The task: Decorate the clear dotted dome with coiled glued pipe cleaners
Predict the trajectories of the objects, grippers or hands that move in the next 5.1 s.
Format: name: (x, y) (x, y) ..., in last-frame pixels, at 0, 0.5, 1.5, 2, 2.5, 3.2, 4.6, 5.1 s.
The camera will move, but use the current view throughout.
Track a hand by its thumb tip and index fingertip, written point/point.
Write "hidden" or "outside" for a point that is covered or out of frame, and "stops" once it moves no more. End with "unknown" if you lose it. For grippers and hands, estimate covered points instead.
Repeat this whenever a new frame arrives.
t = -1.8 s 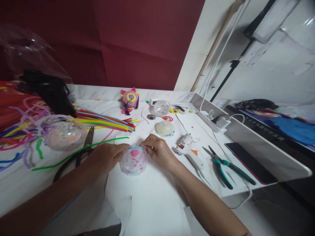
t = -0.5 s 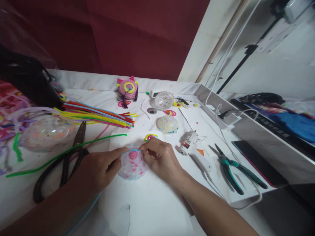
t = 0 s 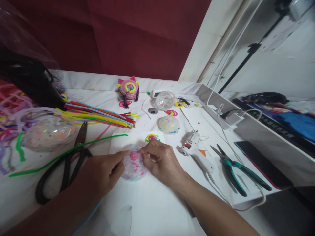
light blue pipe cleaner: (99, 204) (98, 201) (101, 195) (102, 179) (103, 181) (100, 193) stops
white hot glue gun: (195, 149) (195, 149) (195, 149) (195, 149) (194, 144) (197, 144) (178, 167) (176, 162)
left hand: (120, 160)/(130, 154) (122, 158)/(130, 151) (124, 149)/(126, 150) (116, 147)/(117, 142) (119, 148)/(120, 145) (120, 149)/(121, 149) (118, 150)/(121, 151) (116, 150)/(119, 153)
right hand: (144, 154)/(136, 157) (146, 151)/(138, 150) (144, 150)/(137, 147) (207, 149)/(200, 147) (194, 153)/(195, 150) (199, 157)/(196, 148) (168, 166)/(162, 184) (168, 157)/(159, 171)

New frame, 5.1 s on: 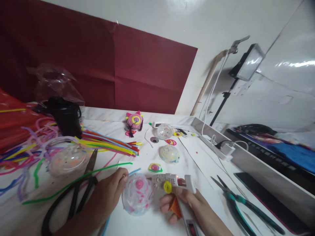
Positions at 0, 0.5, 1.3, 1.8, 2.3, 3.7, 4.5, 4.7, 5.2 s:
light blue pipe cleaner: (107, 222) (107, 220) (110, 226) (111, 227) (111, 228) (110, 232) outside stops
white hot glue gun: (179, 189) (183, 186) (179, 193) (183, 198) (182, 201) (173, 176) (160, 172) (160, 173) (164, 182)
left hand: (126, 176)/(127, 180) (126, 176)/(127, 181) (131, 180)/(129, 182) (133, 182)/(130, 182) stops
right hand: (172, 183)/(164, 200) (177, 180)/(168, 201) (172, 184)/(171, 219) (176, 190)/(173, 229) (175, 195)/(175, 235) (166, 171)/(172, 206) (151, 170)/(163, 202) (150, 172)/(163, 206) (151, 182)/(170, 218)

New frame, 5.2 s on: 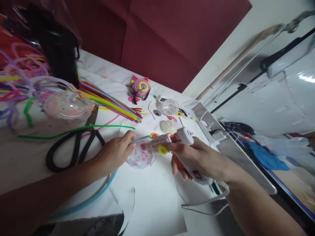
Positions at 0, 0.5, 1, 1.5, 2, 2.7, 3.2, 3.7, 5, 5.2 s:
white hot glue gun: (177, 146) (177, 151) (185, 155) (186, 158) (186, 158) (186, 159) (184, 155) (184, 154) (175, 143) (176, 146)
right hand: (166, 144)/(175, 174) (167, 147)/(173, 177) (177, 151)/(180, 179) (180, 153)/(179, 179) (181, 153)/(180, 180) (181, 153)/(179, 177) (180, 150)/(178, 176) (180, 149)/(177, 175) (167, 140)/(176, 166) (167, 143)/(175, 170)

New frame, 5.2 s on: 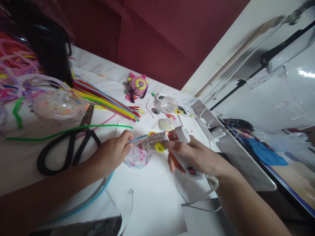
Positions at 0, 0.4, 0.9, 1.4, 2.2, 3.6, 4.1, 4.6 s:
light blue pipe cleaner: (109, 180) (109, 179) (110, 177) (110, 177) (111, 176) hidden (111, 170) (110, 172)
white hot glue gun: (174, 145) (180, 152) (185, 151) (187, 153) (178, 165) (179, 135) (175, 135) (177, 134)
right hand: (164, 143)/(174, 171) (170, 152)/(179, 180) (176, 149)/(182, 171) (180, 149)/(176, 169) (173, 171)/(169, 159) (177, 143)/(175, 134) (180, 143)/(173, 131) (182, 147)/(181, 134)

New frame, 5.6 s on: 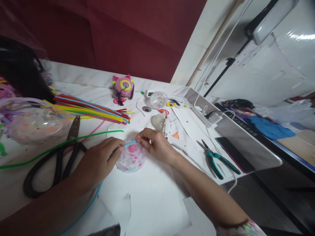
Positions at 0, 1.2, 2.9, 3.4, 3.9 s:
light blue pipe cleaner: (99, 188) (108, 184) (108, 187) (108, 188) (105, 191)
left hand: (121, 147)/(124, 148) (120, 150)/(127, 149) (120, 152)/(126, 155) (121, 152)/(128, 153) (122, 153)/(126, 150)
right hand: (138, 140)/(136, 143) (139, 144)/(132, 144) (141, 148)/(135, 151) (136, 150)/(136, 153) (136, 150)/(137, 155)

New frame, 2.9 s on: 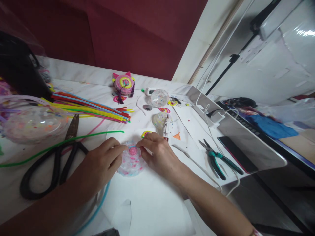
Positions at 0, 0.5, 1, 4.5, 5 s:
light blue pipe cleaner: (107, 188) (107, 189) (104, 193) (111, 195) (127, 197)
left hand: (120, 152)/(126, 154) (121, 152)/(128, 153) (122, 153)/(126, 150) (121, 161)/(128, 166) unknown

